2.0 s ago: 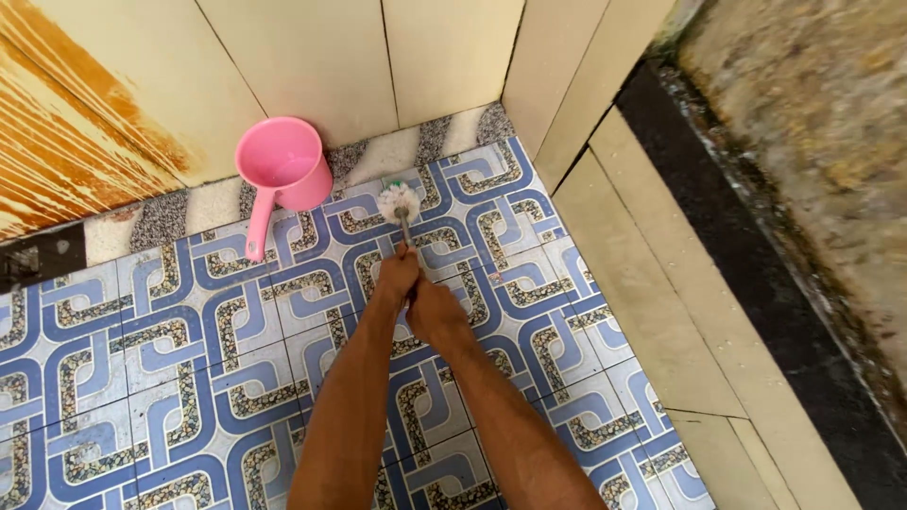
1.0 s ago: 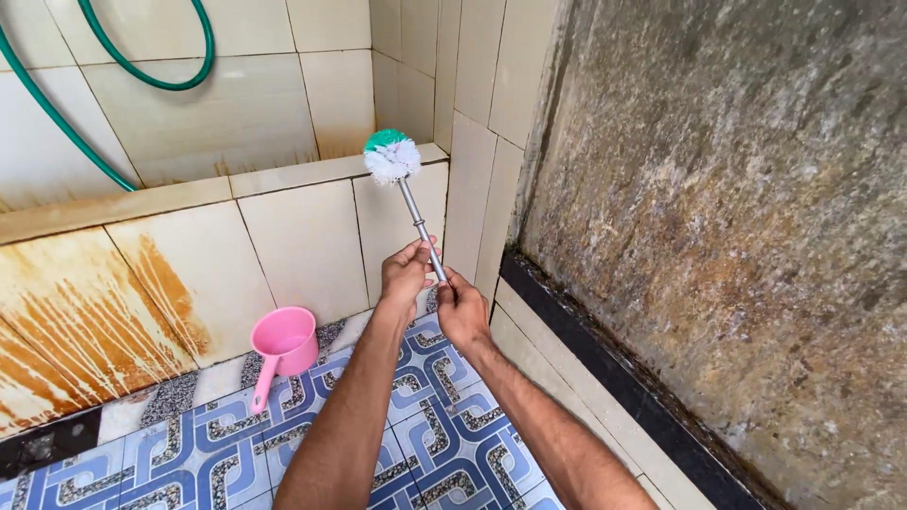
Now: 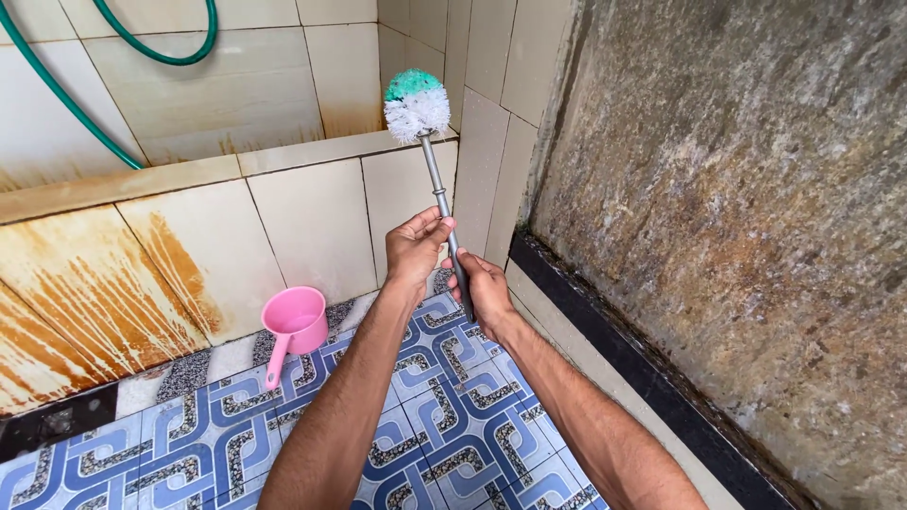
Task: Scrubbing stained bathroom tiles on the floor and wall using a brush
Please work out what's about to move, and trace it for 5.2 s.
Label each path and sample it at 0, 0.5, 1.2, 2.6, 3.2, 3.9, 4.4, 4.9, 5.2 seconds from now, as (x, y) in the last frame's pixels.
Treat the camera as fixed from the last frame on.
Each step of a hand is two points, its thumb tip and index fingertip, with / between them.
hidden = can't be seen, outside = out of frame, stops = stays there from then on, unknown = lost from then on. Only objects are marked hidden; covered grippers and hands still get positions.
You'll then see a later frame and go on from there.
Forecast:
white and green toilet brush: (437, 180) (436, 186) (412, 203) (500, 286) (529, 239) (533, 256) (506, 372) (526, 285) (526, 318)
left hand: (451, 221)/(446, 210) (448, 227)/(444, 216) (421, 219)/(426, 215) (496, 321)/(498, 308) (530, 282)/(526, 262) (541, 298)/(533, 280) (511, 413)/(511, 415) (529, 329)/(521, 309) (532, 362)/(526, 342)
right hand: (462, 252)/(443, 266) (458, 256)/(439, 273) (441, 261)/(426, 282) (503, 322)/(502, 316) (531, 297)/(533, 280) (545, 313)/(546, 295) (514, 418)/(508, 409) (528, 349)/(530, 334) (530, 381)/(532, 365)

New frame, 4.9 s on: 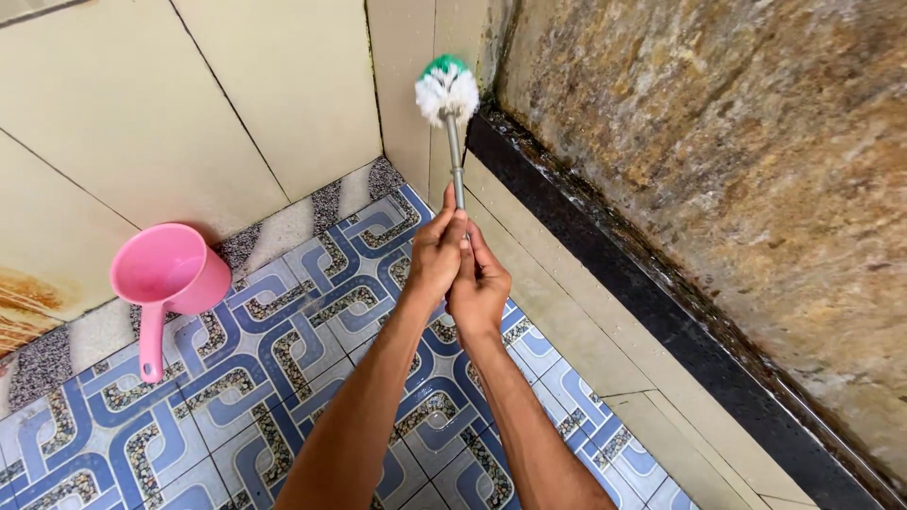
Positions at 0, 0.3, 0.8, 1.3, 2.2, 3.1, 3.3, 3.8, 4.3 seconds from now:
white and green toilet brush: (455, 152) (461, 196) (444, 257) (408, 215) (441, 281) (209, 412) (292, 343) (427, 293) (269, 369)
left hand: (463, 216)/(451, 186) (472, 253)/(464, 227) (454, 291)/(459, 297) (427, 245)/(428, 248) (454, 314)/(455, 316) (247, 420)/(262, 416) (323, 363)/(330, 361) (447, 318)/(433, 304) (294, 384)/(313, 385)
right hand: (463, 246)/(465, 222) (471, 281)/(472, 257) (456, 307)/(448, 296) (428, 265)/(421, 247) (452, 345)/(449, 323) (244, 462)/(239, 440) (317, 398)/(317, 385) (441, 354)/(446, 327) (293, 418)/(300, 414)

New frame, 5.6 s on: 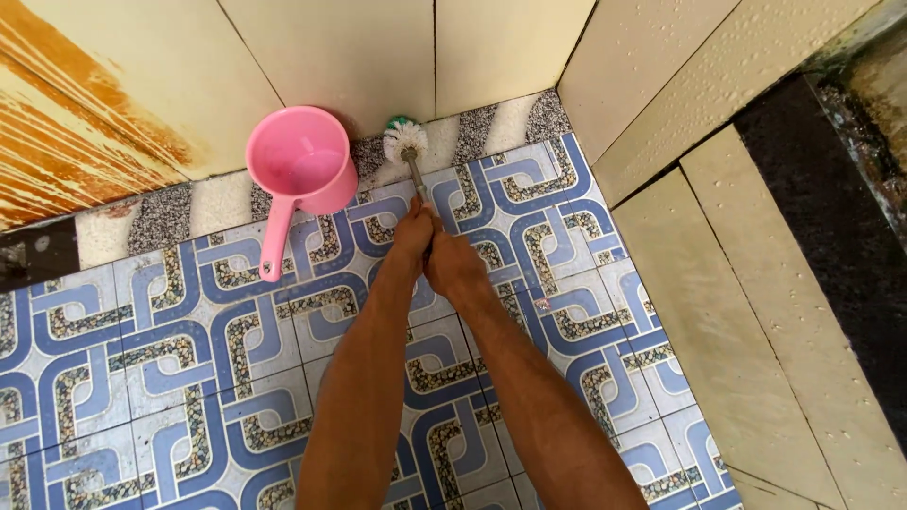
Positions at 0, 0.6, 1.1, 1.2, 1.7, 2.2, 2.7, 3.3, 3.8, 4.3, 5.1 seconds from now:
white and green toilet brush: (415, 171) (475, 233) (638, 281) (631, 291) (526, 334) (519, 209) (533, 244) (588, 242) (584, 196) (637, 282) (580, 147)
left hand: (428, 203)/(430, 195) (483, 257)/(492, 265) (642, 310)/(641, 308) (632, 321)/(634, 317) (532, 367)/(545, 378) (528, 241)/(531, 242) (546, 270)/(548, 273) (590, 273)/(591, 283) (588, 222)/(587, 233) (637, 314)/(636, 312) (578, 177)/(578, 199)
right hand: (428, 252)/(438, 242) (495, 317)/(500, 284) (652, 382)/(657, 339) (641, 395)/(648, 352) (556, 452)/(560, 392) (535, 298)/(543, 258) (563, 339)/(559, 297) (600, 341)/(605, 298) (597, 282)/(602, 241) (647, 386)/(657, 335) (582, 236)/(593, 196)

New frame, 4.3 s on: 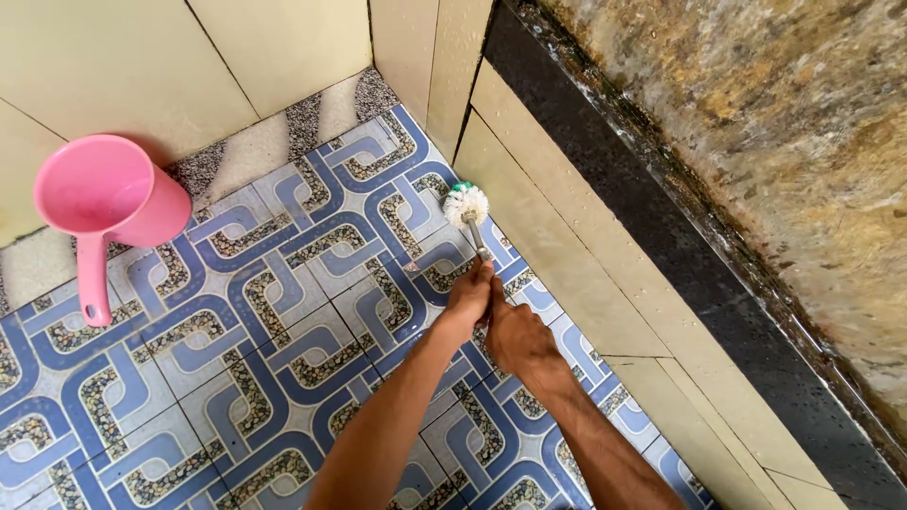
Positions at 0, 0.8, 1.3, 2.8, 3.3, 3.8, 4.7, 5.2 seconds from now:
white and green toilet brush: (476, 234) (397, 124) (397, 178) (306, 229) (318, 339) (264, 224) (282, 355) (228, 290)
left hand: (490, 263)/(495, 262) (413, 153)/(423, 173) (411, 204)/(423, 223) (332, 251)/(352, 268) (346, 370)/(379, 390) (291, 241)/(310, 260) (320, 369)/(355, 382) (263, 290)/(293, 311)
right hand: (495, 323)/(498, 276) (415, 206)/(417, 166) (420, 263)/(417, 221) (340, 302)/(330, 260) (375, 439)/(361, 373) (301, 303)/(296, 251) (369, 427)/(333, 372) (285, 360)/(276, 339)

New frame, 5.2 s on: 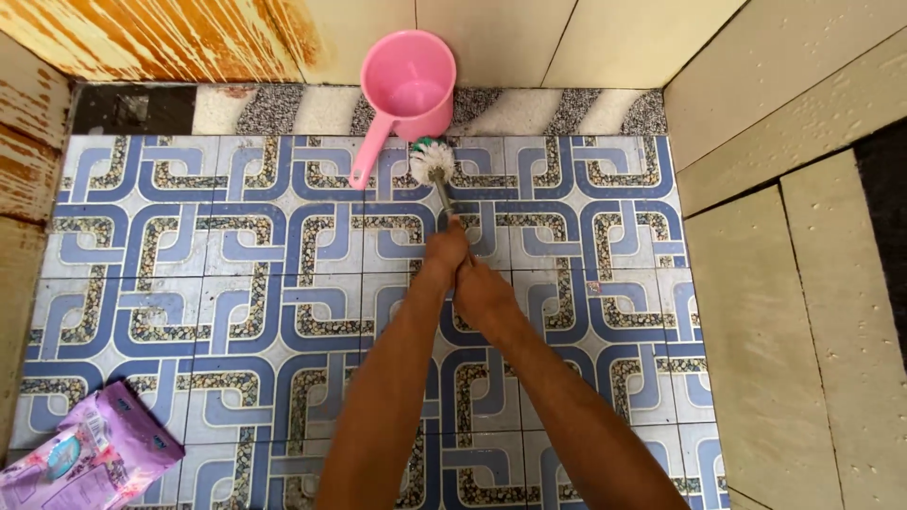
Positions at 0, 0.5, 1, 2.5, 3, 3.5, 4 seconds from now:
white and green toilet brush: (444, 194) (389, 276) (316, 194) (606, 259) (444, 233) (290, 253) (315, 210)
left hand: (459, 210)/(465, 241) (410, 299)/(434, 322) (340, 220)/(356, 235) (602, 277)/(604, 303) (453, 248)/(466, 276) (311, 271)/(337, 293) (347, 235)/(356, 241)
right hand: (463, 279)/(464, 257) (438, 385)/(428, 319) (341, 282)/(347, 230) (610, 354)/(629, 308) (454, 320)/(465, 288) (322, 342)/(319, 300) (364, 308)/(365, 283)

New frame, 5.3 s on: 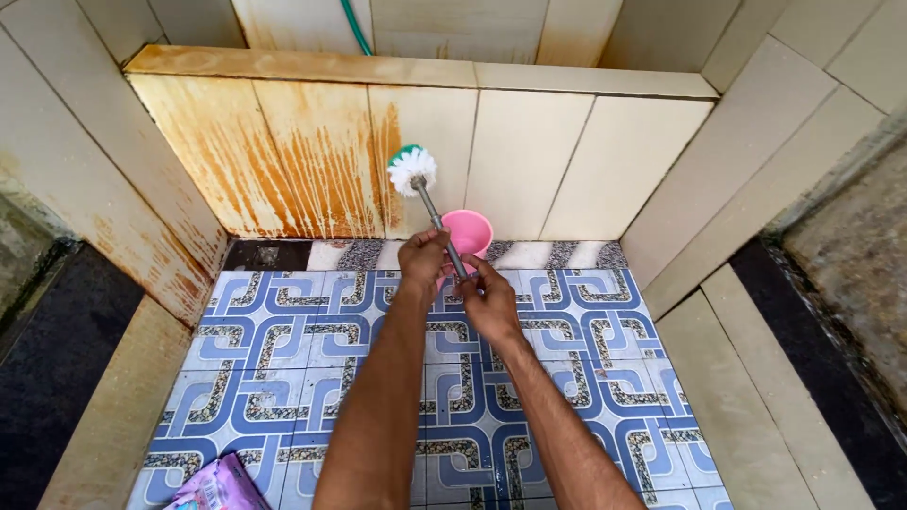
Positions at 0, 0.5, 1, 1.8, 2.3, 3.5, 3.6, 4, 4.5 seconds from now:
white and green toilet brush: (434, 215) (418, 274) (399, 305) (428, 305) (516, 322) (408, 288) (409, 289) (524, 288) (515, 272)
pink plastic water dipper: (466, 238) (466, 238) (466, 238) (484, 252) (611, 285) (595, 257) stops
left hand: (447, 231)/(443, 236) (432, 288)/(435, 289) (410, 315)/(414, 316) (431, 319)/(430, 316) (517, 334)/(515, 331) (412, 316)/(409, 306) (414, 314)/(415, 306) (530, 313)/(532, 315) (514, 297)/(515, 303)
right hand: (465, 283)/(464, 259) (432, 305)/(436, 296) (434, 299)/(434, 307) (465, 304)/(461, 306) (583, 333)/(578, 339) (408, 323)/(412, 314) (411, 322)/(414, 318) (523, 329)/(531, 308) (501, 303)/(511, 293)

